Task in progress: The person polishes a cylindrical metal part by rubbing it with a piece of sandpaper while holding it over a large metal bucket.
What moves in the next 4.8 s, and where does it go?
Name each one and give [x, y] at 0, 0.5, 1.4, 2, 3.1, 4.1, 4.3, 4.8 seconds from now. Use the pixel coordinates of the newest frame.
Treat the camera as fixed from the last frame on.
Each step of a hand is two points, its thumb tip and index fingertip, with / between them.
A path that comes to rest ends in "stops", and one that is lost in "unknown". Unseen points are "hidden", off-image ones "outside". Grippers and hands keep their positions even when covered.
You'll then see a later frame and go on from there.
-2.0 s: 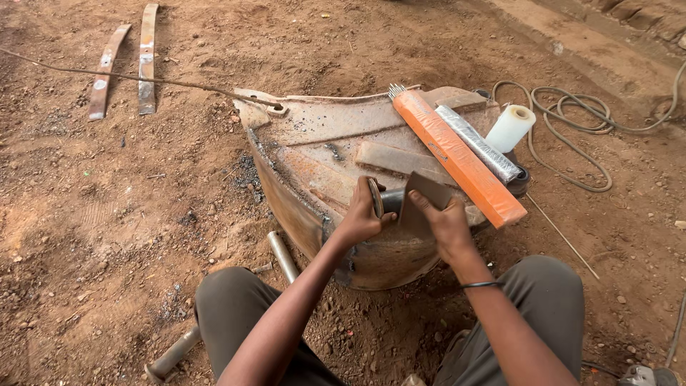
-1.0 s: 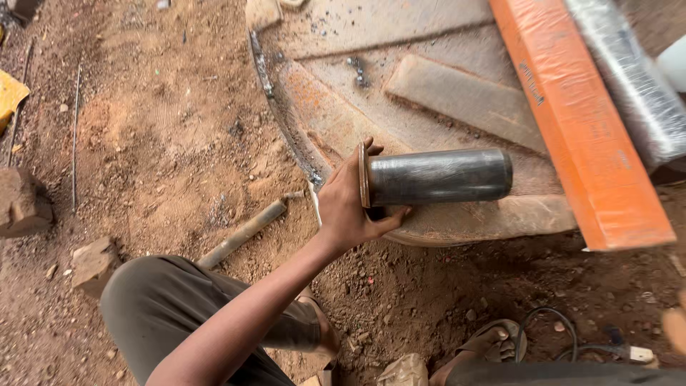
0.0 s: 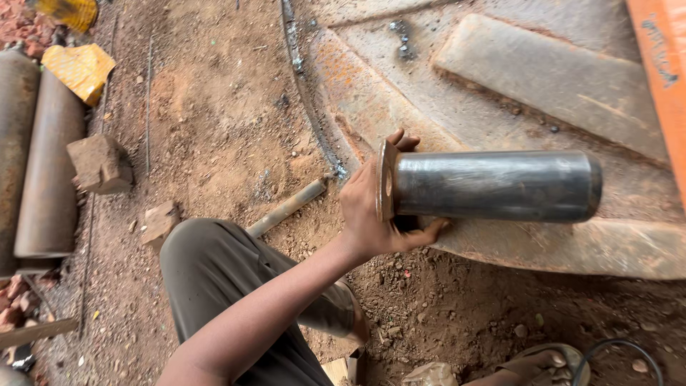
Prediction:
steel cylindrical pin with flange: [488, 187] [389, 167] [376, 194] [373, 168] [349, 162] [355, 159] stops
piece of reddish-brown sandpaper: hidden [584, 200] [497, 203] [436, 160] [377, 145] [418, 190] [396, 192] [388, 182]
left hand: [443, 217]/[404, 136] [422, 258]/[416, 218] [424, 253]/[423, 228] [390, 188]/[404, 155] [356, 181]/[359, 148] [365, 171]/[355, 116] [368, 171]/[352, 120] [377, 162]/[346, 129]
right hand: [672, 237]/[616, 216] [664, 189]/[615, 173] [511, 182]/[489, 202] [425, 151]/[425, 154] [352, 163]/[383, 129] [420, 190]/[423, 167] [404, 193]/[399, 185] [393, 203]/[380, 189]

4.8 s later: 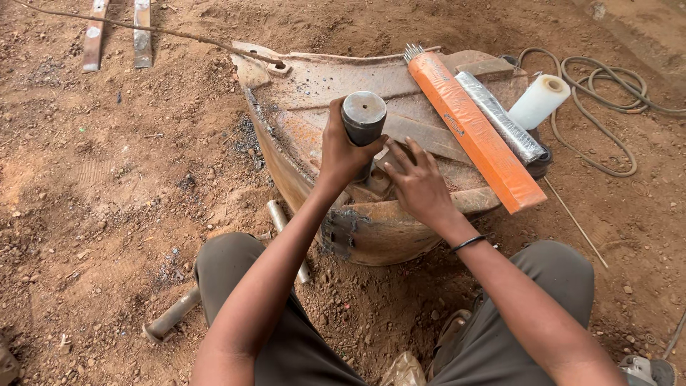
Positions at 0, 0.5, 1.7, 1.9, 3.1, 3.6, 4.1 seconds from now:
piece of reddish-brown sandpaper: [394, 159] [407, 171] [397, 172] [396, 170] [398, 175] [396, 175] [396, 164]
right hand: [399, 181]/[386, 166] [399, 193]/[386, 170] [402, 199]/[389, 167] [404, 206]/[387, 168] [403, 198]/[386, 172] [395, 200]/[384, 172] [397, 195]/[382, 162]

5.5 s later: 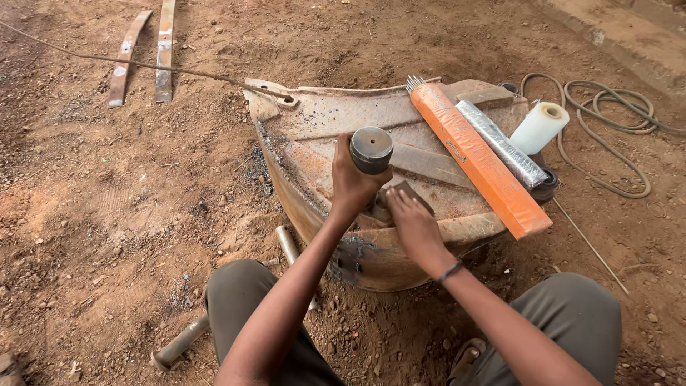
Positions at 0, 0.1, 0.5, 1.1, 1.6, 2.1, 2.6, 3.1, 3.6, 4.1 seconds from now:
right hand: [409, 217]/[390, 189] [406, 216]/[390, 187] [400, 219]/[389, 189] [411, 228]/[389, 200] [397, 218]/[386, 188] [407, 235]/[389, 202] [403, 230]/[388, 200] [406, 226]/[385, 194] [401, 223]/[382, 196] [400, 225]/[388, 196]

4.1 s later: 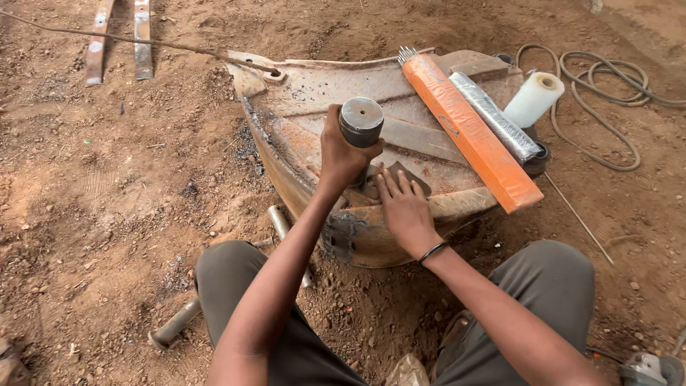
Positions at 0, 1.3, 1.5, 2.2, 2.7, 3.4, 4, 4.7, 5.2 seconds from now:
piece of reddish-brown sandpaper: [401, 178] [404, 166] [403, 179] [398, 171] [408, 191] [399, 182] [398, 172] [409, 167] [395, 175]
left hand: [380, 140]/[352, 111] [383, 141]/[353, 114] [382, 143]/[352, 116] [380, 138]/[348, 113] [385, 137]/[350, 116] [382, 140]/[349, 119] [384, 140]/[349, 123] [387, 151]/[357, 124] [384, 148]/[353, 128]
right hand: [392, 202]/[381, 174] [393, 192]/[380, 161] [392, 203]/[382, 175] [388, 193]/[376, 164] [396, 214]/[386, 181] [389, 206]/[376, 175] [384, 195]/[378, 167] [400, 188]/[384, 165] [393, 202]/[381, 171]

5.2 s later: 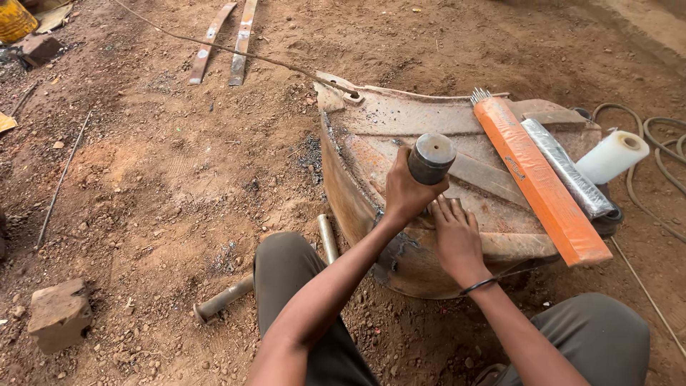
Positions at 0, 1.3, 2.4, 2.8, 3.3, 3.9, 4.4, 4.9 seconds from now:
steel cylindrical pin with flange: [430, 168] [422, 178] [418, 175] [420, 174] [413, 173] [413, 174] [417, 175] [422, 174]
right hand: [441, 233]/[434, 201] [428, 225]/[429, 200] [427, 225]/[427, 197] [426, 227]/[423, 196] [423, 231]/[421, 199] [420, 232]/[419, 202] [417, 241]/[425, 206] [424, 231]/[428, 204]

